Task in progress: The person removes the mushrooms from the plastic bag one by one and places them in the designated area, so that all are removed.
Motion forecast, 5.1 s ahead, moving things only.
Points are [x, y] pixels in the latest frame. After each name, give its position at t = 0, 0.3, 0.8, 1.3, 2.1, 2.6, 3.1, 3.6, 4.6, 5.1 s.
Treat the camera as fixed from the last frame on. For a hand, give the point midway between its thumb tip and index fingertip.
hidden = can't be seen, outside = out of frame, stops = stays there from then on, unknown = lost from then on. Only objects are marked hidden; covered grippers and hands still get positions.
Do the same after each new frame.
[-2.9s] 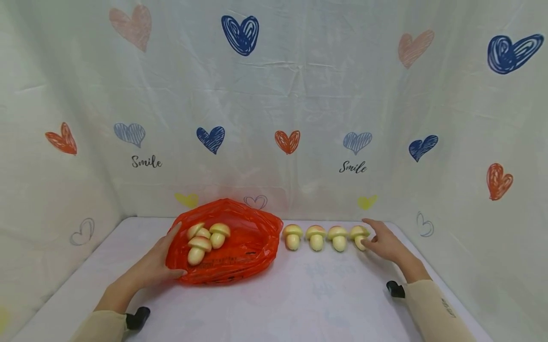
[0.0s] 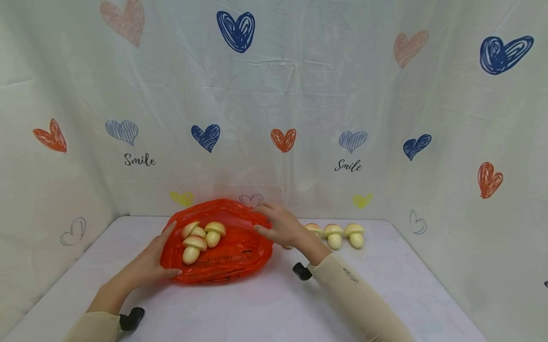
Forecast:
right hand: [248, 221] [239, 223] [223, 225] [212, 230] [206, 234] [204, 234] [202, 236] [203, 237] [208, 238] [209, 239]

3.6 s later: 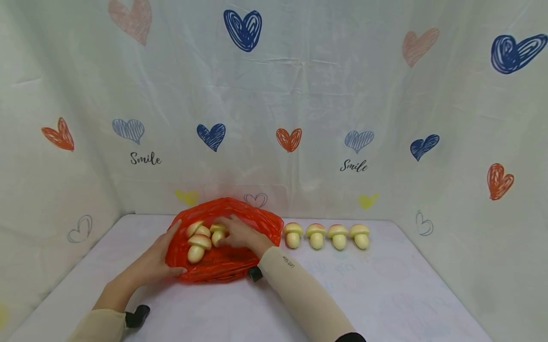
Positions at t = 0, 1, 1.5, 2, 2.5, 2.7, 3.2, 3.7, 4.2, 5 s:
cream toy mushroom: [218, 234] [223, 235] [223, 235] [224, 235] [222, 233] [222, 233] [222, 233] [237, 233] [250, 235] [276, 236]
right hand: [208, 236] [213, 237] [214, 238] [214, 238] [212, 236] [211, 236] [213, 236] [228, 236] [242, 239] [270, 238]

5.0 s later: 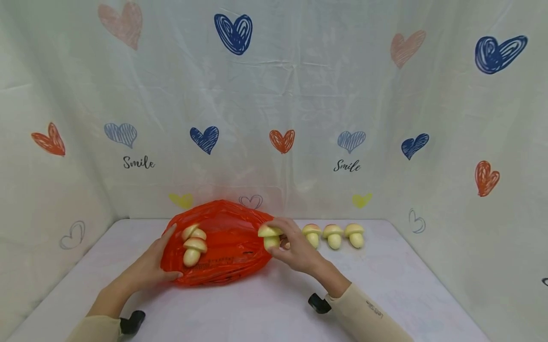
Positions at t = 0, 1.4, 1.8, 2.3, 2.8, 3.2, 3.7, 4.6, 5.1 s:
cream toy mushroom: [270, 237] [300, 238] [303, 242] [303, 247] [303, 249] stops
right hand: [264, 239] [295, 241] [297, 244] [298, 248] [298, 250] [297, 252] [297, 253] [297, 251] [301, 249]

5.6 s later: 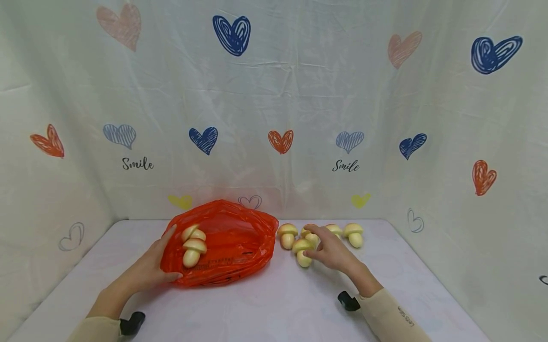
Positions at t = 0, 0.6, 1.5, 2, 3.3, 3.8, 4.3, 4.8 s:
right hand: [302, 243] [297, 246] [274, 252] [254, 253] [204, 249] [196, 247] [187, 251] [185, 251]

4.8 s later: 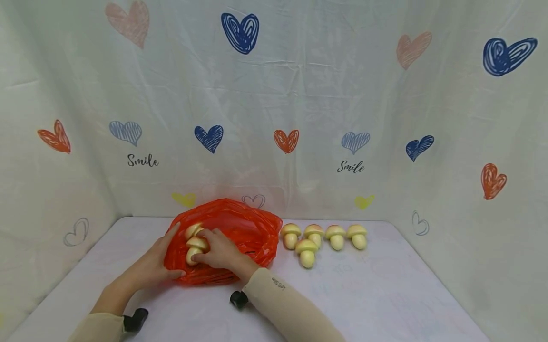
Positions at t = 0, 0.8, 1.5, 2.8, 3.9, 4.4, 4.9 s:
cream toy mushroom: [196, 250] [196, 250] [194, 251] [196, 250] [204, 249] [212, 249] [225, 252]
right hand: [188, 249] [187, 247] [181, 250] [186, 251] [195, 251] [204, 251] [217, 256]

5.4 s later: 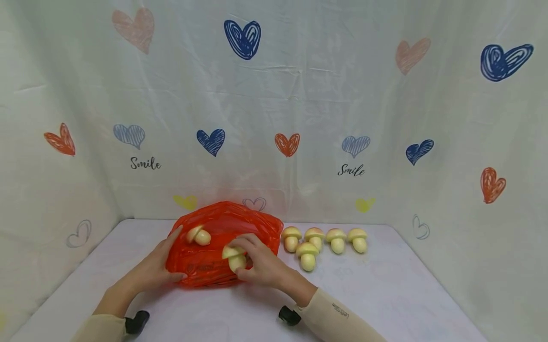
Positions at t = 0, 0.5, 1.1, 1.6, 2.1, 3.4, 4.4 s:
cream toy mushroom: [235, 257] [253, 257] [277, 260] [298, 251] [312, 247] [332, 248] [332, 255]
right hand: [228, 262] [246, 261] [272, 265] [293, 256] [309, 249] [329, 249] [328, 254]

